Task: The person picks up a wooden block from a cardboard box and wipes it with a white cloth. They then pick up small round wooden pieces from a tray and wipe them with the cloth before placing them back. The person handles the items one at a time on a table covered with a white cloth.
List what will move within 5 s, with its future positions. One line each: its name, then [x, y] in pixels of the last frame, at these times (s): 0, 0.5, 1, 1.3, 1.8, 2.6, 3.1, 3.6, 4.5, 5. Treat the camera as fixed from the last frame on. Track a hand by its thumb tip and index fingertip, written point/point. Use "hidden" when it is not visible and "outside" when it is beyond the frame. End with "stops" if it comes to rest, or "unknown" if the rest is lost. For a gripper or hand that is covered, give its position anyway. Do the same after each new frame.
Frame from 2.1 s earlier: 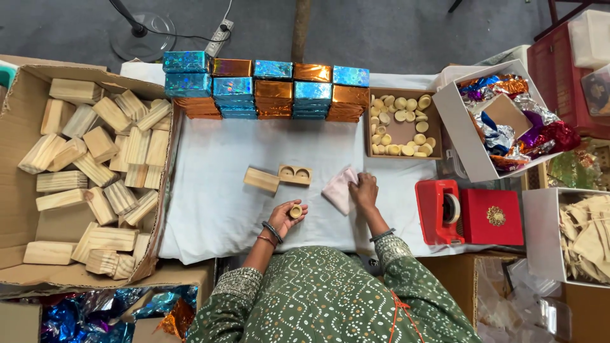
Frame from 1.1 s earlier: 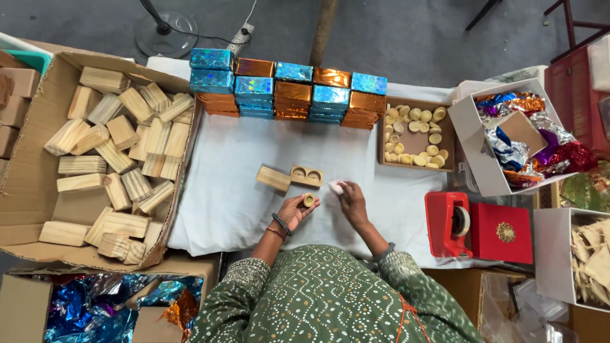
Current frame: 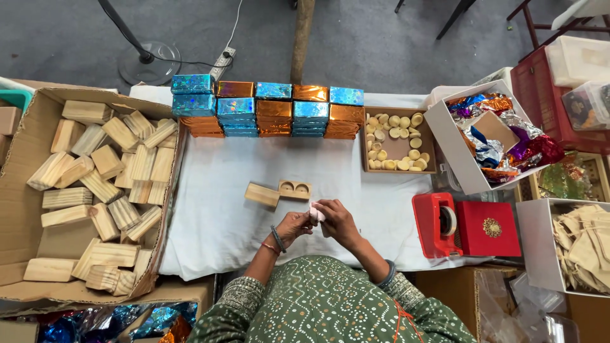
pale pink-white cloth: [317, 214] [318, 212] [322, 211] [331, 206] [329, 213] [323, 210] [324, 213] [325, 212] [321, 213] [329, 208]
left hand: [309, 213]/[316, 220] [311, 214]/[319, 218] [313, 216]/[318, 213] [308, 205]/[312, 195] [317, 216]/[317, 198] [313, 216]/[318, 212] [313, 216]/[319, 209] [316, 213]/[322, 214] [312, 215]/[312, 197] [320, 218]/[319, 199]
right hand: [323, 220]/[314, 204] [324, 219]/[315, 203] [317, 216]/[318, 203] [328, 210]/[333, 194] [323, 213]/[322, 208] [318, 214]/[319, 200] [321, 219]/[321, 203] [321, 216]/[319, 204] [319, 215]/[318, 206] [322, 205]/[321, 200]

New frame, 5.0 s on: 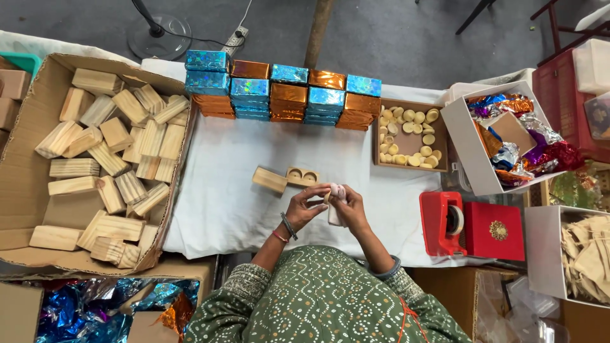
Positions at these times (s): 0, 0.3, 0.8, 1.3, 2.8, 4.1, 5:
pale pink-white cloth: [337, 199] [331, 197] [340, 200] [329, 210] [331, 199] [336, 204] [354, 211]
small round wooden cup: [328, 197] [324, 196] [318, 193] [320, 196] hidden [326, 192] [297, 173]
left hand: [328, 208]/[329, 189] [321, 198]/[328, 199] [314, 196]/[318, 182] [320, 205]/[322, 189] [320, 200]/[325, 197] [322, 199]/[322, 185] [296, 174]/[295, 172]
right hand: [330, 196]/[330, 190] [333, 203]/[327, 186] [337, 205]/[339, 190] [333, 214]/[325, 199] [332, 205]/[331, 190] [331, 196]/[331, 191] [344, 207]/[347, 208]

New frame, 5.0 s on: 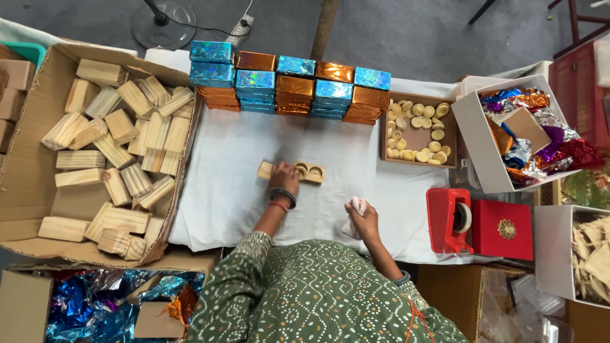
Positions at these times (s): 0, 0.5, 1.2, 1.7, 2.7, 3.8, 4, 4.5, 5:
pale pink-white cloth: [356, 210] [367, 218] [382, 190] [384, 192] [383, 195] [360, 197] [352, 204] [364, 197] [361, 201]
small round wooden cup: hidden hidden hidden hidden hidden [351, 191] [347, 189] [338, 184] [346, 187]
left hand: [298, 171]/[297, 169] [300, 169]/[299, 165] [357, 168]/[358, 157] [395, 142]/[400, 139] [404, 132]/[400, 131] [349, 195]/[345, 193] [343, 196]/[343, 203] [332, 184]/[337, 174] [345, 195]/[347, 179]
right hand: [347, 205]/[350, 206] [358, 214]/[361, 215] [374, 196]/[388, 181] [376, 197]/[388, 181] [376, 202]/[387, 186] [350, 199]/[351, 187] [351, 209]/[349, 194] [356, 196]/[363, 187] [355, 197]/[355, 191]

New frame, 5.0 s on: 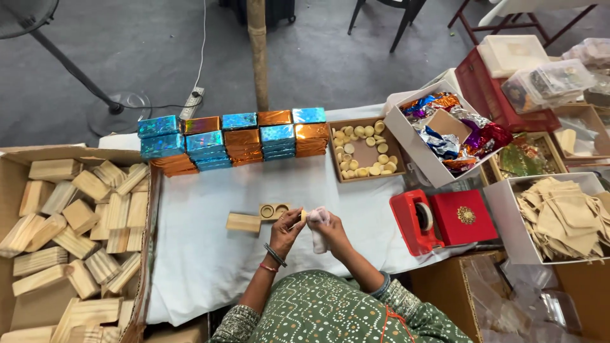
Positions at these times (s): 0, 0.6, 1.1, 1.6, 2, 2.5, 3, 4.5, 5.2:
pale pink-white cloth: [318, 224] [312, 223] [312, 223] [300, 227] [297, 226] [316, 219] [307, 217] [304, 219] [323, 240]
small round wooden cup: [303, 215] [302, 218] [302, 220] [293, 217] [292, 213] [287, 213] [295, 221] [291, 214] [278, 210]
left hand: [304, 223]/[302, 207] [304, 226]/[309, 223] [299, 222]/[305, 218] [293, 218]/[302, 219] [292, 217]/[298, 212] [285, 213]/[292, 210] [299, 223]/[301, 219] [293, 219]/[292, 215] [280, 211]/[278, 211]
right hand: [312, 222]/[311, 216] [312, 225]/[307, 212] [312, 226]/[309, 212] [304, 230]/[297, 216] [300, 232]/[294, 216] [310, 218]/[306, 214] [304, 222]/[301, 210] [298, 218]/[297, 206] [314, 233]/[316, 239]

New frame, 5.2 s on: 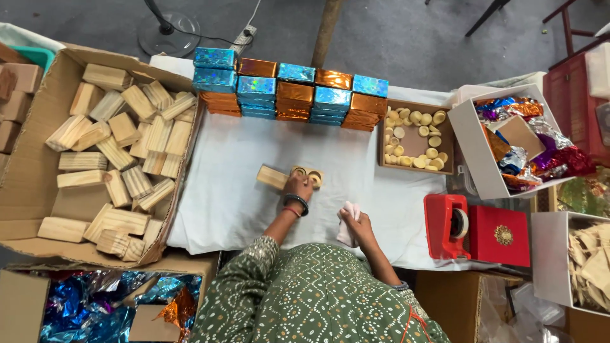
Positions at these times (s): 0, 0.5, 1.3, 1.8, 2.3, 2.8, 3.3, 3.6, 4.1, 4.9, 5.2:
pale pink-white cloth: [349, 219] [359, 226] [320, 192] [353, 198] [368, 208] [368, 208] [368, 208] [368, 208] [368, 208] [350, 193] [343, 188]
wooden box with swivel lid: [286, 178] [286, 178] [286, 178] [292, 179] [297, 181] [309, 184] [312, 188] [307, 187] [305, 179] stops
left hand: [312, 178]/[310, 179] [310, 176]/[309, 172] [271, 204]/[270, 198] [283, 176]/[249, 177] [292, 177]/[252, 174] [302, 192]/[296, 164] [306, 201]/[308, 177] [300, 200]/[297, 178] [296, 196]/[297, 169] [291, 200]/[296, 178] [290, 200]/[294, 179]
right hand: [343, 211]/[342, 216] [354, 218]/[355, 224] [320, 200]/[319, 180] [349, 205]/[354, 184] [316, 194]/[323, 174] [318, 199]/[321, 174] [317, 198]/[321, 170] [318, 196]/[316, 176] [327, 199]/[329, 177] [308, 184]/[301, 173] [345, 195]/[340, 184]

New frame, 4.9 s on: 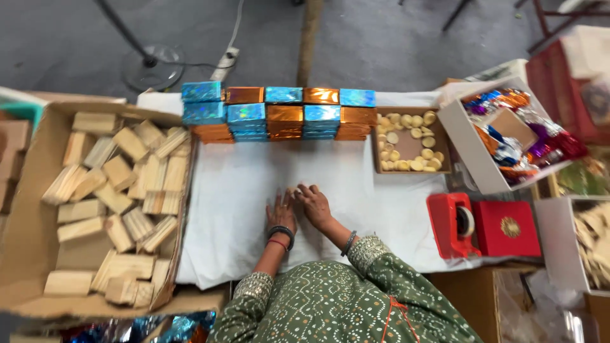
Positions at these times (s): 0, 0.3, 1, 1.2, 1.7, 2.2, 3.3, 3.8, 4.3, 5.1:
pale pink-white cloth: [347, 204] [340, 200] [370, 212] [370, 212] [358, 208] [360, 209] [366, 210] [362, 199] [359, 183] [364, 185]
left hand: [290, 218]/[292, 196] [290, 218]/[290, 196] [289, 216]/[279, 197] [286, 215]/[271, 202] [295, 236]/[287, 219] [296, 237]/[290, 219] [291, 234]/[287, 218] [231, 260]/[227, 254] [159, 340]/[151, 336] [170, 292]/[170, 288]
right hand: [304, 200]/[296, 191] [342, 206]/[336, 196] [382, 217]/[386, 206] [398, 222]/[402, 213] [355, 224]/[362, 200] [360, 228]/[365, 204] [430, 168]/[432, 164] [370, 205]/[365, 190] [364, 187]/[365, 177] [323, 185]/[323, 167]

